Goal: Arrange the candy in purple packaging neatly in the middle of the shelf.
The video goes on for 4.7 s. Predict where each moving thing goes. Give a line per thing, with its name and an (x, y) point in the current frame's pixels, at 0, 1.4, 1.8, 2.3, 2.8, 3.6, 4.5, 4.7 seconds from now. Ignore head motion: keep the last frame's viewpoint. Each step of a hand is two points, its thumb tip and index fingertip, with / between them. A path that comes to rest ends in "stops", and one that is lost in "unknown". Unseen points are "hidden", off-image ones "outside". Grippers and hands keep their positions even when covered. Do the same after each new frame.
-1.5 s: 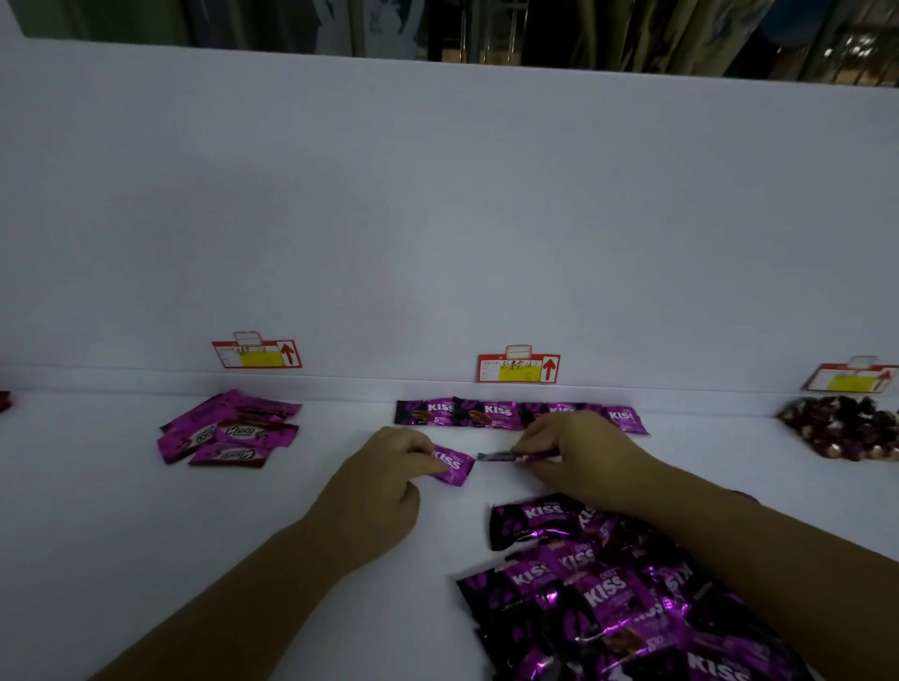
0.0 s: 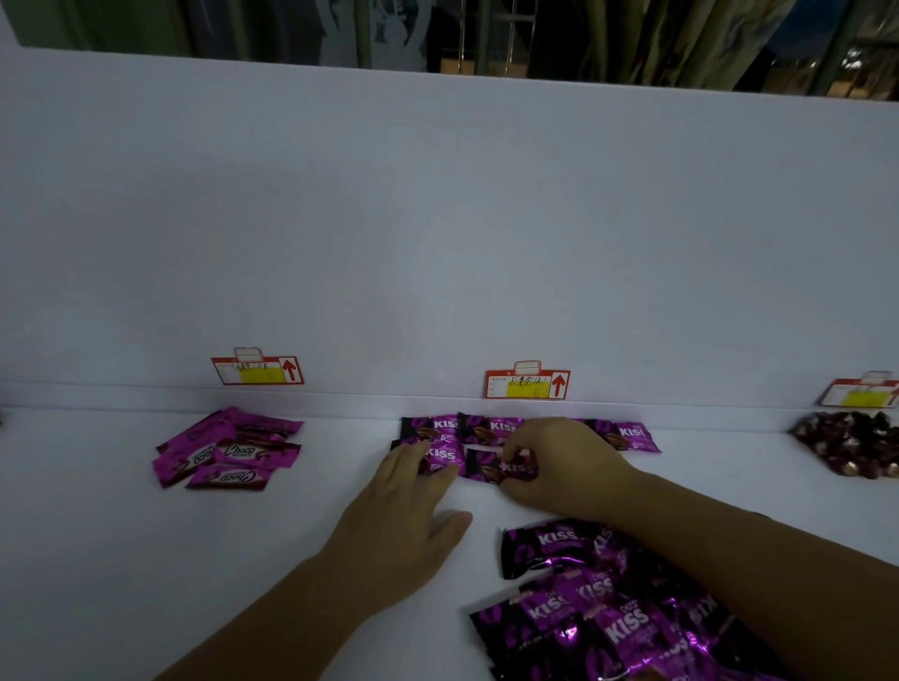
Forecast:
purple KISS candy packet: (431, 455) (406, 451) (428, 455) stops
purple KISS candy packet: hidden (606, 506) (606, 506) (635, 503) (596, 445) (557, 437) (590, 463) (586, 460)
purple KISS candy packet: hidden (709, 515) (709, 515) (754, 520) (750, 444) (655, 465) (688, 482) (685, 468)
left hand: (467, 501)/(460, 444) (498, 513)/(491, 469) (622, 508)/(626, 485) (643, 510)/(650, 498) (605, 446)/(612, 438) (558, 432)/(572, 418) (647, 505)/(607, 516) (638, 497)/(604, 504)
right hand: (493, 473)/(495, 456) (613, 449)/(611, 454) (730, 497)/(713, 480) (762, 530)/(785, 517) (744, 476)/(793, 469) (653, 466)/(660, 453) (672, 500)/(676, 484) (664, 487)/(662, 468)

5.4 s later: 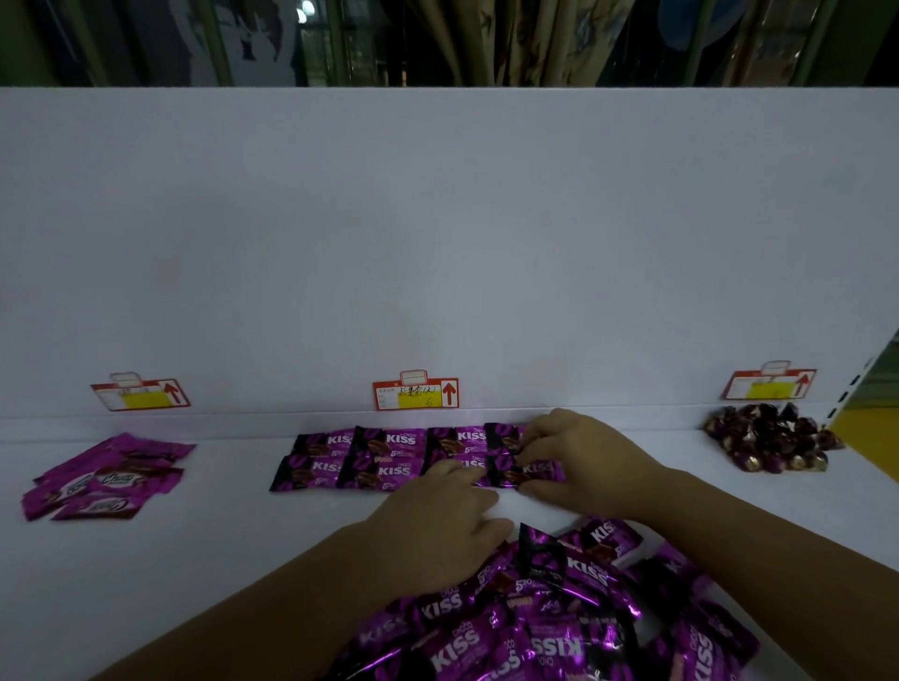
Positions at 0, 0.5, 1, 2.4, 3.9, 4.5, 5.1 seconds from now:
purple KISS candy packet: hidden (582, 574) (555, 481) (293, 524) (260, 503) (278, 514) (278, 514)
purple KISS candy packet: (601, 538) (601, 538) (642, 494) (387, 511) (366, 504) stops
pile of purple KISS candy packets: (548, 622) (548, 622) (548, 622) (548, 622) (548, 622) (515, 675) (583, 678)
left hand: (509, 515)/(498, 490) (567, 540)/(583, 498) (552, 504)/(569, 460) (296, 531)/(321, 504) (274, 547)/(321, 504) outside/(475, 562) (500, 562)/(496, 483)
right hand: (517, 489)/(518, 472) (607, 526)/(577, 486) (659, 511)/(668, 500) (398, 507)/(375, 484) (400, 490)/(394, 476) (494, 598)/(468, 533) (582, 583)/(549, 519)

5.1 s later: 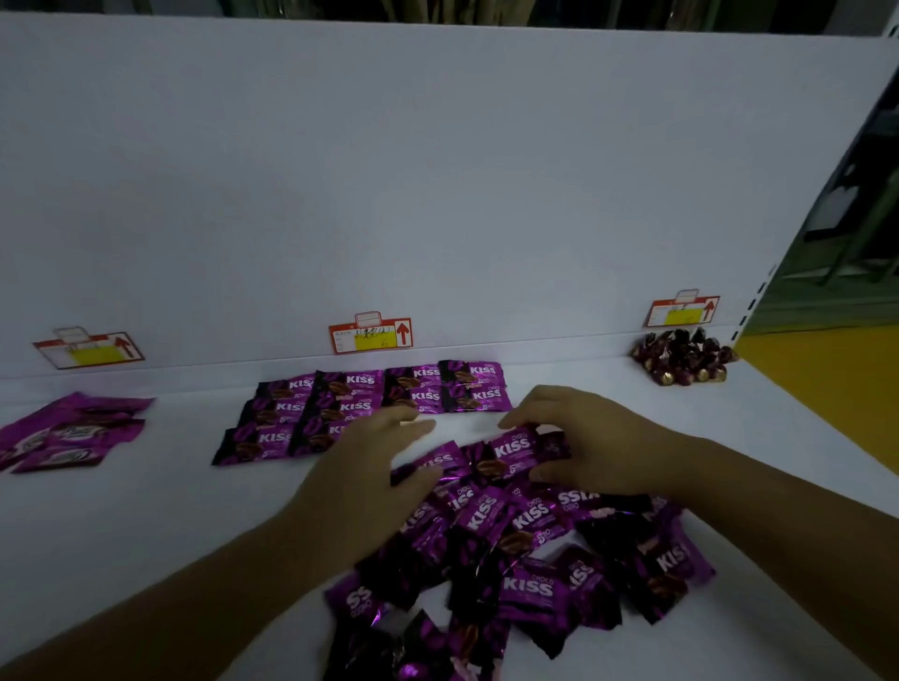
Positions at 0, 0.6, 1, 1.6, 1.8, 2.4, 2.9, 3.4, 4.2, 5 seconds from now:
purple KISS candy packet: (431, 466) (393, 416) (358, 400) (363, 409) (400, 413) (422, 419) (424, 426) (412, 425) (412, 418) (400, 422)
purple KISS candy packet: (506, 454) (523, 398) (502, 393) (482, 399) (507, 391) (500, 393) (490, 401) (478, 418) (477, 417) hidden
purple KISS candy packet: hidden (530, 456) (530, 456) (530, 456) (530, 456) (530, 456) (530, 456) (530, 456) (530, 456) (554, 436)
left hand: (450, 458)/(445, 398) (393, 430)/(409, 388) (367, 383)/(383, 405) (355, 390)/(365, 377) (386, 391)/(403, 374) (469, 451)/(464, 421) (466, 458)/(451, 419) (461, 462)/(445, 420) (455, 445)/(455, 401) (551, 443)/(561, 432)
right hand: (521, 474)/(493, 428) (544, 416)/(537, 395) (525, 407)/(533, 386) (503, 404)/(488, 389) (518, 393)/(506, 381) (527, 388)/(517, 383) (511, 390)/(499, 389) (488, 397)/(485, 402) (480, 397)/(471, 387) (646, 458)/(637, 426)

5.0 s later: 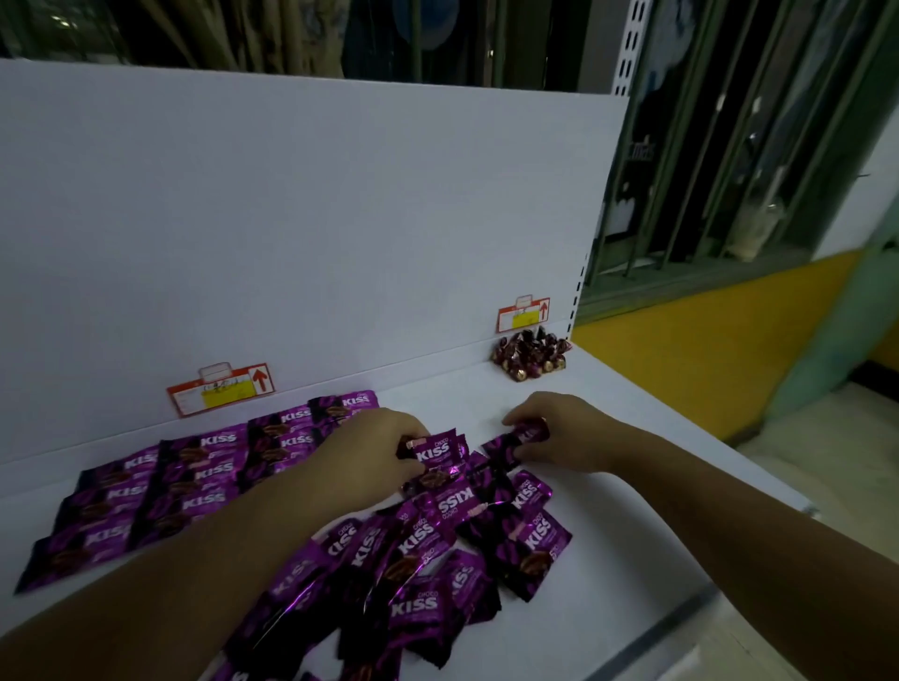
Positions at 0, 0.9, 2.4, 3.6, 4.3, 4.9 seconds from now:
purple KISS candy packet: (428, 451) (227, 490) (70, 602) (56, 596) stops
purple KISS candy packet: (515, 442) (340, 416) (196, 565) (170, 553) stops
purple KISS candy packet: hidden hidden hidden (203, 610) (337, 552) (316, 513)
purple KISS candy packet: hidden hidden hidden hidden (437, 456) (413, 416)
left hand: (427, 458)/(435, 445) (214, 492)/(231, 474) (88, 650)/(117, 543) outside/(121, 629) (347, 561)/(360, 496) (304, 528)/(316, 511)
right hand: (512, 450)/(502, 422) (325, 397)/(311, 435) (168, 572)/(176, 545) (328, 450)/(326, 451) (461, 465)/(458, 431) (446, 407)/(458, 396)

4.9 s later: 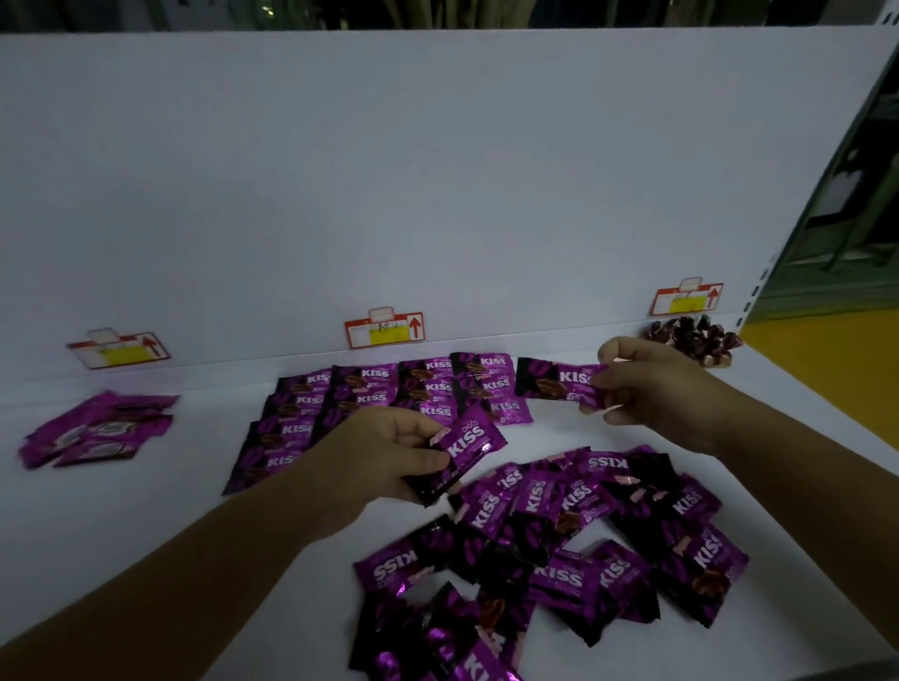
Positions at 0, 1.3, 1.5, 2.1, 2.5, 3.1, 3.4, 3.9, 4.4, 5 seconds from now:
purple KISS candy packet: (454, 452) (395, 430) (410, 439) (430, 438) (440, 446) (435, 437) (424, 429) hidden hidden hidden
purple KISS candy packet: (559, 381) (487, 400) (504, 378) (518, 361) (509, 399) (496, 420) (487, 426) (507, 428) hidden hidden
purple KISS candy packet: (620, 465) (620, 465) (620, 465) (620, 465) (620, 465) (620, 465) (620, 465) (620, 465) (613, 463) (606, 425)
left hand: (443, 462)/(455, 450) (375, 434)/(392, 404) (384, 421)/(417, 397) (434, 441)/(444, 402) (447, 440)/(456, 402) (464, 462)/(469, 428) (462, 454)/(464, 416) (533, 436)/(549, 414) (575, 454)/(581, 456) (614, 417)/(636, 426)
right hand: (587, 380)/(604, 371) (514, 406)/(499, 388) (515, 398)/(510, 379) (518, 377)/(518, 371) (507, 412)/(510, 395) (497, 433)/(488, 405) (493, 440)/(482, 410) (613, 414)/(604, 402) (624, 482)/(624, 436) (675, 497)/(667, 461)

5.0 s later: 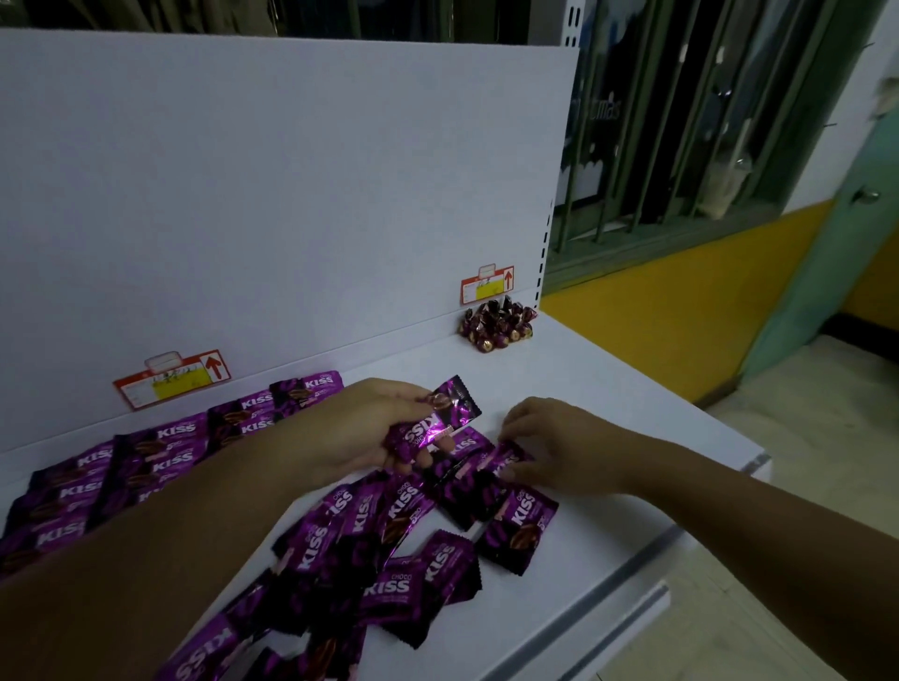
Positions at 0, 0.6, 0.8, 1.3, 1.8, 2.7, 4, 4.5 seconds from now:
purple KISS candy packet: (433, 418) (384, 409) (330, 413) (217, 470) (58, 576) outside outside outside
purple KISS candy packet: (503, 470) (466, 390) (408, 381) (325, 440) (211, 483) (105, 557) (122, 595) (122, 596)
left hand: (429, 412)/(451, 414) (383, 413)/(400, 401) (324, 417)/(330, 405) (213, 493)/(212, 449) (23, 572)/(22, 547) outside outside/(28, 622) outside/(28, 610)
right hand: (497, 468)/(492, 435) (477, 383)/(485, 378) (429, 374)/(434, 367) (333, 448)/(306, 417) (205, 487)/(180, 478) (124, 555)/(92, 536) (122, 565)/(106, 574) (121, 562)/(118, 557)

